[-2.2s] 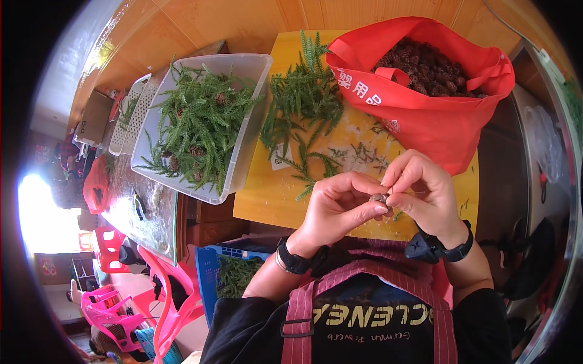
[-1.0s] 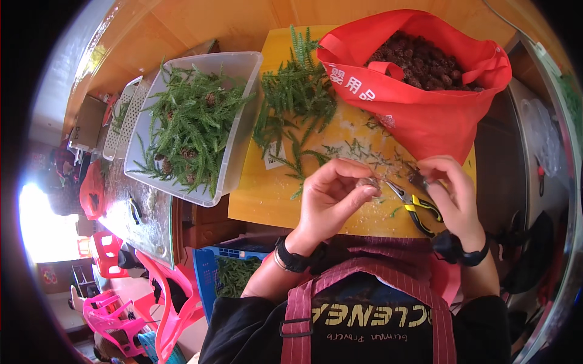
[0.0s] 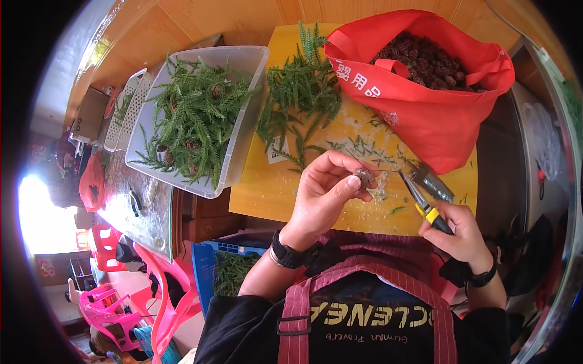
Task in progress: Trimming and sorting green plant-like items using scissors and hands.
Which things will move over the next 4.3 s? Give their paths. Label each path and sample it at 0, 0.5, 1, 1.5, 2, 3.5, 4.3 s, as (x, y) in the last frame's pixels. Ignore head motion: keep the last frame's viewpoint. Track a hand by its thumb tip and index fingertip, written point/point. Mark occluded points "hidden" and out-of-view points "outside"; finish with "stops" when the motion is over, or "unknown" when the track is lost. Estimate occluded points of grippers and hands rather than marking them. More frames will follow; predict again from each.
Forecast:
small pine cone with wire: (363, 178) (364, 185) (365, 186) (362, 178) (370, 171) (354, 167) (360, 185)
yellow and black pliers: (424, 207) (416, 196) (417, 195) (416, 194) (416, 195) (421, 192) (408, 192)
left hand: (354, 179)/(357, 166) (355, 186)/(356, 174) (357, 187)/(356, 174) (371, 184)/(362, 163) (369, 176)/(363, 166) (354, 170)/(348, 155) (365, 197)/(368, 177)
right hand: (426, 234)/(437, 232) (422, 214)/(438, 209) (424, 210)/(440, 207) (423, 209)/(438, 207) (421, 208)/(432, 207) (422, 212)/(434, 208) (469, 154)/(462, 148)

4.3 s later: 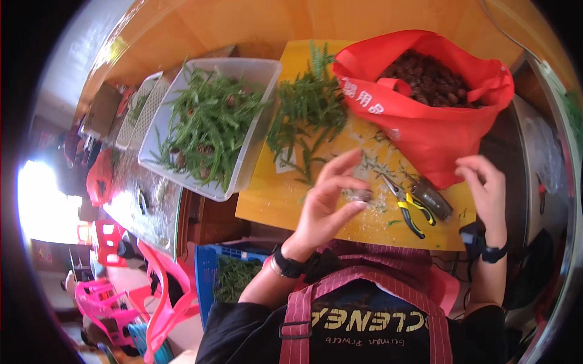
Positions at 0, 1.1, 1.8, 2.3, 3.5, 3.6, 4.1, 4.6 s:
small pine cone with wire: (361, 195) (413, 191) (403, 183) (411, 196) (421, 196) (417, 195) (413, 204) (418, 201)
green fir sprig: (308, 162) (320, 156) (366, 185) (374, 189) (380, 183) (376, 181) (371, 211) (376, 207)
left hand: (365, 206)/(368, 188) (323, 173)/(322, 164) (354, 194)/(357, 181) (363, 196)/(363, 179) (374, 206)/(372, 190) (378, 216)/(371, 185) (380, 228)/(380, 182) (367, 205)/(368, 188)
right hand: (466, 168)/(460, 163) (406, 199)/(403, 187) (375, 196)/(394, 177) (383, 192)/(401, 188) (389, 201)/(408, 189) (389, 204)/(407, 191) (385, 218)/(402, 204) (389, 211)/(407, 200)

